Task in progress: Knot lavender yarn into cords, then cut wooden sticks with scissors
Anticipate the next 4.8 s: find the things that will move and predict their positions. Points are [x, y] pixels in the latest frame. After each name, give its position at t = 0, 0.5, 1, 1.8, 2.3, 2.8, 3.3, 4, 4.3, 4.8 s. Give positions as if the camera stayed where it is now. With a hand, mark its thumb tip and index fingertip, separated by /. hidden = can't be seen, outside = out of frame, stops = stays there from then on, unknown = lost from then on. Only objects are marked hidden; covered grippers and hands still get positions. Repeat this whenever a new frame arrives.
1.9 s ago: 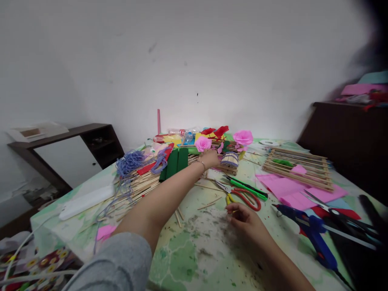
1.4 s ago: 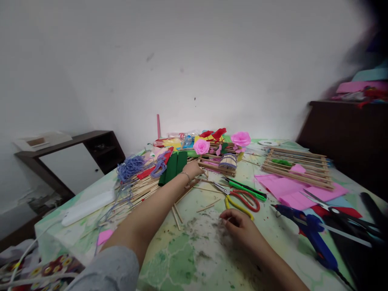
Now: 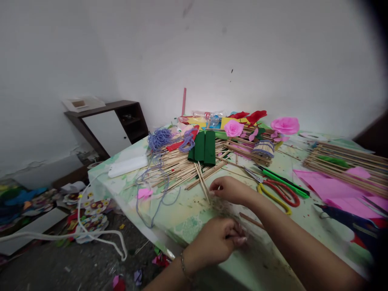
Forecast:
clear plastic cup with glued sticks: [250, 234] [251, 233] [259, 238] [272, 255] [267, 252] [264, 251] [266, 250] [269, 250] [270, 252] [274, 253]
long thin wooden skewer: [202, 183] [201, 184] [268, 178] [241, 194] [228, 202] stops
scissors with yellow and red handles: [270, 190] [270, 190] [270, 190] [270, 190] [270, 190] [270, 190] [270, 190] [270, 190] [274, 182] [269, 184]
left hand: [245, 243]/[244, 243] [246, 244]/[246, 242] [248, 241]/[246, 239] [255, 266]/[258, 260] [254, 254]/[251, 259] [253, 254]/[249, 257] [254, 257]/[252, 260] [257, 257]/[254, 260] stops
right hand: [216, 191]/[212, 192] [229, 193]/[225, 194] [289, 215]/[289, 215] unknown

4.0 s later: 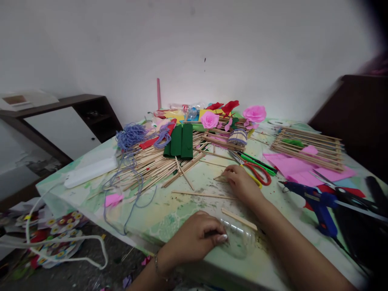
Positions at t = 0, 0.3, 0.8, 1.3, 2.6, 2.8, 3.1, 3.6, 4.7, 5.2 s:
clear plastic cup with glued sticks: [237, 233] [238, 234] [241, 234] [238, 234] [234, 224] [234, 224] [234, 224] [234, 224] [243, 226] [241, 228]
pale wooden stick: hidden hidden hidden hidden [233, 186] [233, 193] [252, 198] [285, 193] [247, 230] [248, 229]
left hand: [229, 241]/[228, 243] [228, 238]/[227, 242] [230, 239]/[229, 243] [229, 240]/[227, 242] [212, 189]/[205, 178] [219, 190]/[217, 190] [231, 206]/[228, 209] [216, 196]/[212, 198] [240, 229]/[242, 228] [241, 230]/[240, 230]
right hand: [229, 178]/[221, 175] [238, 174]/[240, 165] [234, 182]/[236, 171] [244, 174]/[243, 165] [252, 194]/[249, 193] [251, 197]/[249, 195] [267, 193]/[265, 179] [282, 190]/[272, 192] [262, 239]/[267, 224] [259, 236]/[262, 226]

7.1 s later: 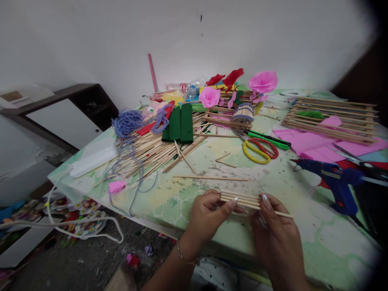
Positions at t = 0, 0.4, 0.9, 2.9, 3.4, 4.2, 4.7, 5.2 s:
clear plastic cup with glued sticks: [240, 205] [239, 208] [236, 207] [225, 203] [225, 207] [215, 200] [232, 206] [235, 204]
pale wooden stick: [257, 208] [257, 211] [253, 210] [241, 203] [242, 206] [232, 194] [262, 202] [245, 210]
scissors with yellow and red handles: [256, 147] [256, 147] [256, 147] [256, 147] [253, 146] [250, 170] [251, 174] [251, 174]
left hand: [236, 202]/[241, 208] [242, 206]/[241, 206] [238, 200]/[236, 204] [225, 194]/[222, 198] [227, 199]/[224, 206] [214, 189]/[215, 194] [234, 208]/[232, 208] [219, 188]/[232, 199]
right hand: [262, 199]/[259, 195] [258, 202]/[256, 200] [264, 202]/[255, 198] [296, 189]/[297, 182] [257, 156]/[261, 152] [258, 182]/[256, 176] [282, 198]/[273, 197] [252, 214]/[255, 211]

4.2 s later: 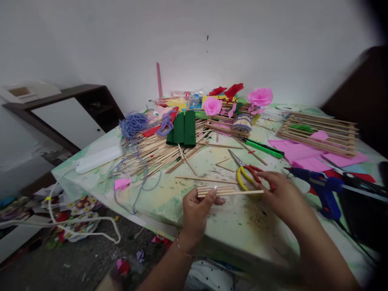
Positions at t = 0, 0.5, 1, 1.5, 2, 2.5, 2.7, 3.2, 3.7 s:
clear plastic cup with glued sticks: [216, 196] [233, 200] [236, 201] [236, 200] [235, 200] [238, 203] [236, 203] [235, 203] [232, 202]
pale wooden stick: [231, 193] [257, 201] [243, 208] [243, 205] [248, 205] [251, 207] [250, 208] [249, 207] [247, 207]
left hand: [215, 189]/[215, 194] [233, 204]/[231, 206] [220, 188]/[231, 199] [234, 197]/[234, 202] [230, 194]/[232, 199] [237, 202]/[236, 201] [232, 199]/[235, 202] [232, 197]/[231, 199] [228, 195]/[227, 201]
right hand: [254, 185]/[252, 180] [274, 197]/[267, 196] [248, 212]/[251, 209] [243, 205]/[245, 205] [262, 211]/[263, 210] [261, 213]/[260, 213] [259, 214]/[259, 214] stops

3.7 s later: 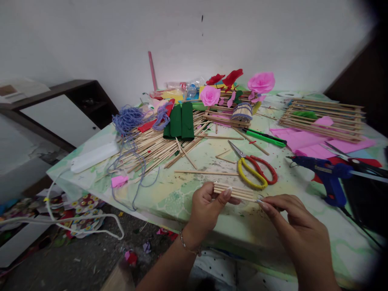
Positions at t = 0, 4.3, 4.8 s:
clear plastic cup with glued sticks: [235, 195] [223, 192] [225, 191]
pale wooden stick: [250, 199] [240, 191] [240, 189]
left hand: [230, 188]/[228, 194] [222, 189]/[225, 193] [224, 192]/[226, 195]

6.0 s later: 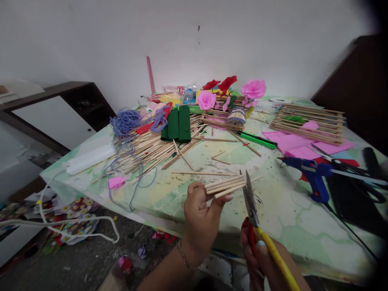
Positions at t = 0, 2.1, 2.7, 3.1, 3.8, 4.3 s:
clear plastic cup with glued sticks: [223, 186] [207, 159] stops
pale wooden stick: [239, 187] [256, 188] [256, 193] [258, 194] [255, 198] [270, 203]
scissors with yellow and red handles: [256, 227] hidden [268, 237] [271, 238] [269, 238] [278, 246]
left hand: [223, 193]/[224, 192] [224, 185]/[222, 206] [227, 189]/[222, 210] [229, 196]/[227, 211] [230, 201]/[227, 214] [230, 209]/[231, 215]

